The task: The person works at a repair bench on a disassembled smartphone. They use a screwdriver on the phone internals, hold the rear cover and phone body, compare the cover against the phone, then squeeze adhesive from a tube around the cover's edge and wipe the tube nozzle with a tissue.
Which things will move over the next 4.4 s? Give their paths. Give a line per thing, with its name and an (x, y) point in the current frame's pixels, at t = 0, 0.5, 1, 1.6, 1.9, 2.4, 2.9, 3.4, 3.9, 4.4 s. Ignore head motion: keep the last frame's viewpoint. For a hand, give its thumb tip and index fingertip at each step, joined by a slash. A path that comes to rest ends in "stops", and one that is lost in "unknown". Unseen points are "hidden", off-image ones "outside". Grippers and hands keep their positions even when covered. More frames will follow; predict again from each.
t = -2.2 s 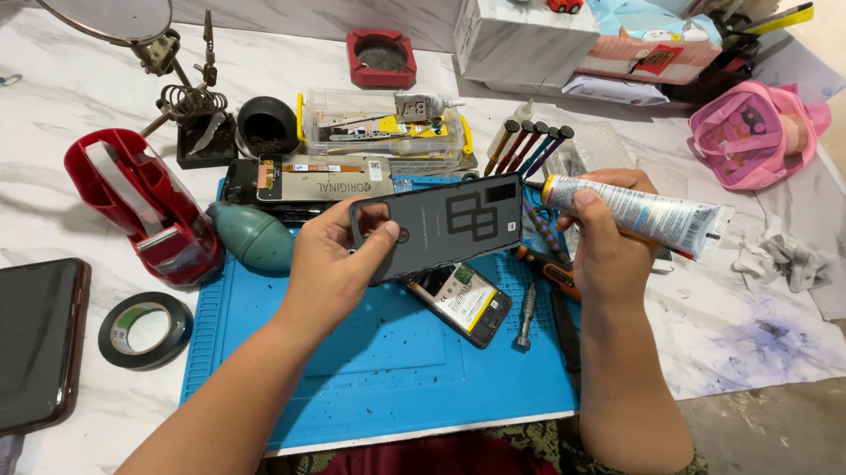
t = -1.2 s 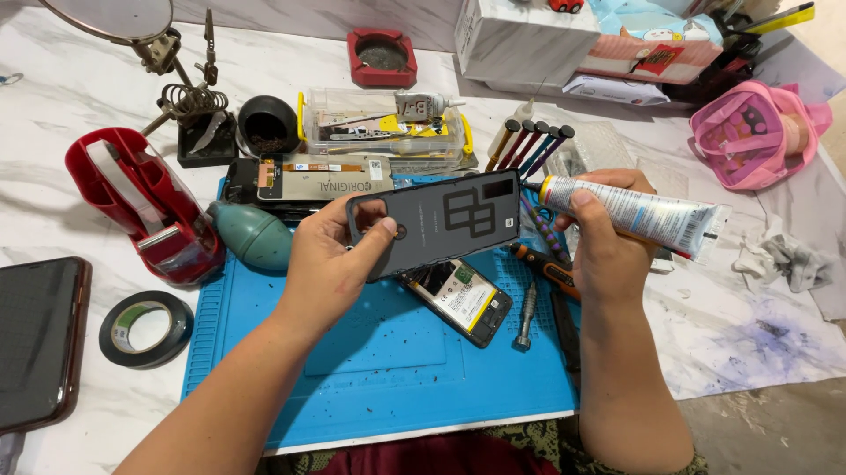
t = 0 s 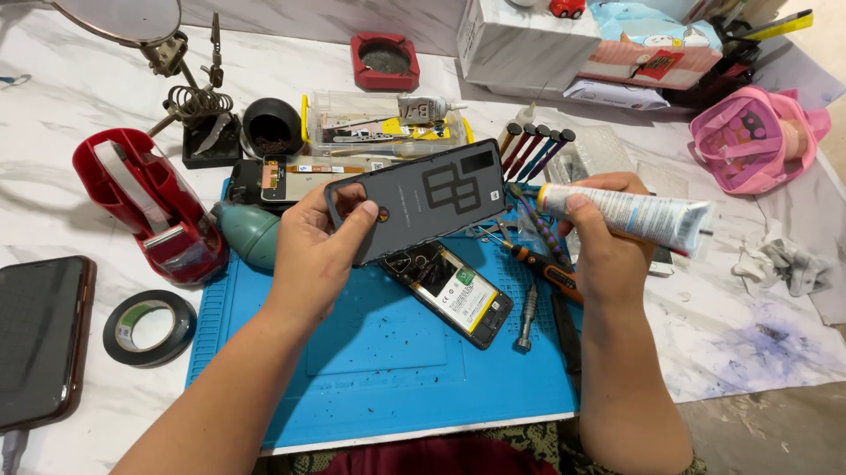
dark gray phone rear cover: (418, 202) (454, 239) (456, 270) (453, 272) (454, 269) (458, 260) (458, 254) (454, 246) (402, 153) (379, 174)
adhesive tube with yellow collar: (624, 216) (582, 269) (529, 277) (528, 273) (534, 268) (544, 259) (553, 242) (579, 233) (643, 225) (627, 230)
left hand: (369, 207)/(372, 204) (413, 241)/(421, 229) (433, 259)/(443, 254) (434, 259)/(441, 258) (431, 257)/(440, 252) (427, 254)/(438, 243) (421, 251)/(435, 239) (410, 245)/(423, 230) (381, 215)/(364, 183) (403, 226)/(394, 201)
right hand: (574, 194)/(583, 191) (531, 246)/(545, 225) (478, 268)/(489, 243) (479, 261)/(487, 242) (486, 253)/(494, 236) (500, 242)/(506, 228) (512, 228)/(516, 217) (536, 211)/(542, 206) (628, 202)/(628, 188) (600, 209)/(602, 191)

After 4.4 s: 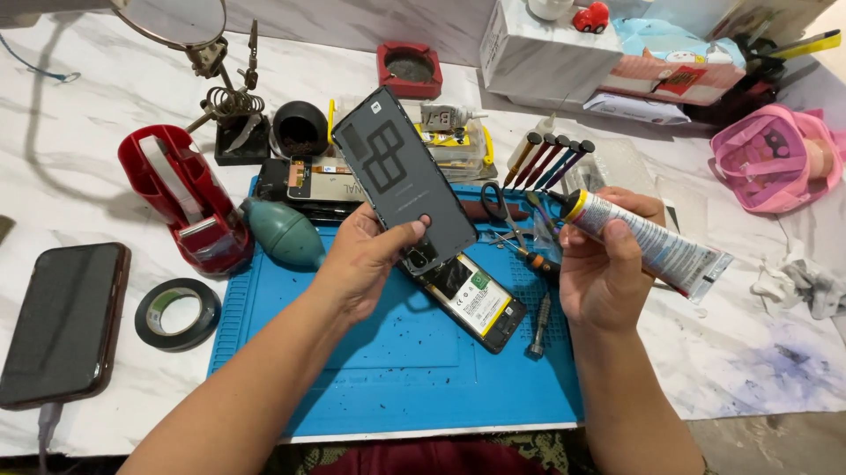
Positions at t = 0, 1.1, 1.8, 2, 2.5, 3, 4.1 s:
dark gray phone rear cover: (403, 178) (369, 176) (369, 174) (369, 174) (369, 176) (372, 176) (377, 179)
adhesive tube with yellow collar: (645, 241) (528, 282) (532, 279) (534, 279) (542, 276) (556, 275) (584, 279)
left hand: (425, 229)/(416, 205) (416, 218)/(403, 191) stops
right hand: (619, 220)/(621, 203) (485, 280)/(490, 262) (491, 271)/(492, 254) (489, 271)/(492, 255) (500, 268)/(504, 252) (509, 264)/(515, 249) (531, 258)/(544, 241)

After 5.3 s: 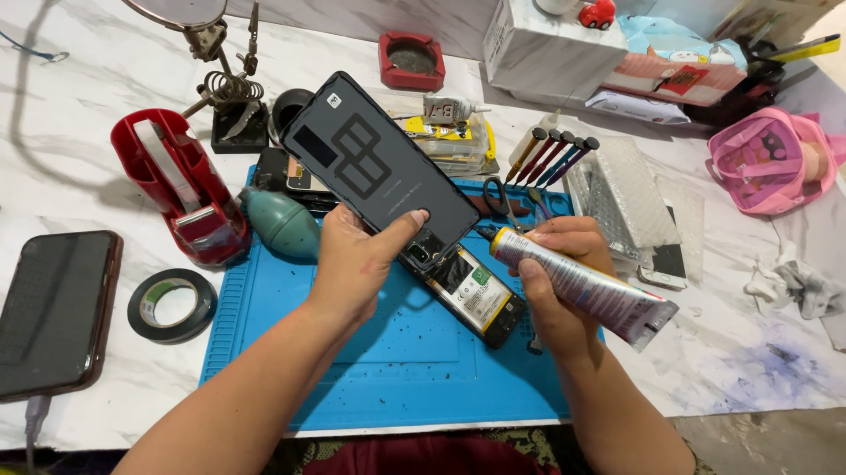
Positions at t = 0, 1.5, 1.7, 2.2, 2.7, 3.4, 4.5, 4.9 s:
dark gray phone rear cover: (381, 170) (431, 217) (442, 252) (451, 270) stops
adhesive tube with yellow collar: (580, 284) (610, 258) (612, 263) (619, 258) (572, 229) (554, 235) (460, 287) (435, 270)
tiny white tissue wad: hidden hidden hidden hidden (427, 212) (456, 232) hidden hidden
left hand: (426, 215)/(413, 187) (430, 264)/(431, 216) (421, 296)/(427, 225) (402, 218)/(394, 190) (425, 221)/(429, 169) (463, 236)/(462, 220) (456, 247)/(474, 237) (457, 250)/(461, 249)
right hand: (531, 261)/(540, 244) (586, 257)/(576, 239) (588, 259)/(580, 239) (602, 257)/(592, 233) (566, 219)/(549, 211) (550, 232)/(527, 218) (477, 265)/(467, 237) (768, 251)/(788, 224)

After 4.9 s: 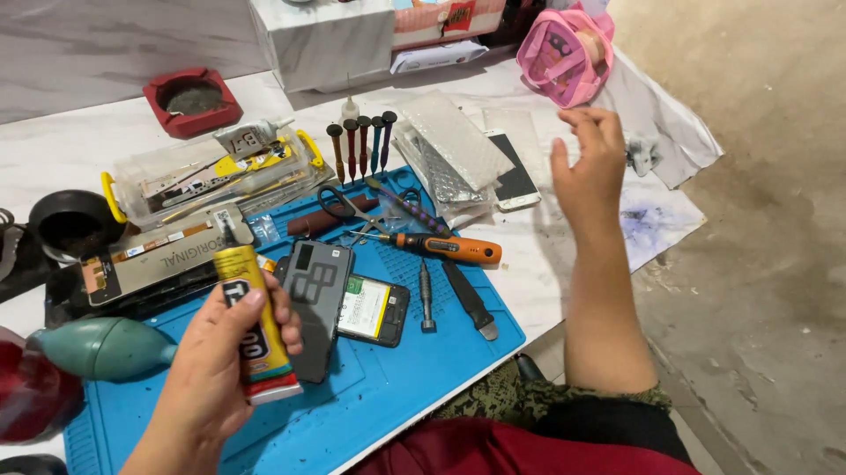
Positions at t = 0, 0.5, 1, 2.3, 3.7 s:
adhesive tube with yellow collar: (254, 323) (315, 344) (341, 349) (337, 339) (339, 324)
crumpled white tissue: (640, 153) (629, 143) (588, 175) (439, 272) (409, 297)
left hand: (264, 294)/(277, 286) (340, 334)/(351, 315) (367, 363)/(365, 353) (344, 362)/(338, 340) (335, 316)/(336, 311)
right hand: (559, 146)/(560, 118) (661, 140)/(667, 135) (599, 184)/(630, 175) (447, 273)/(442, 276) (406, 293)/(428, 295)

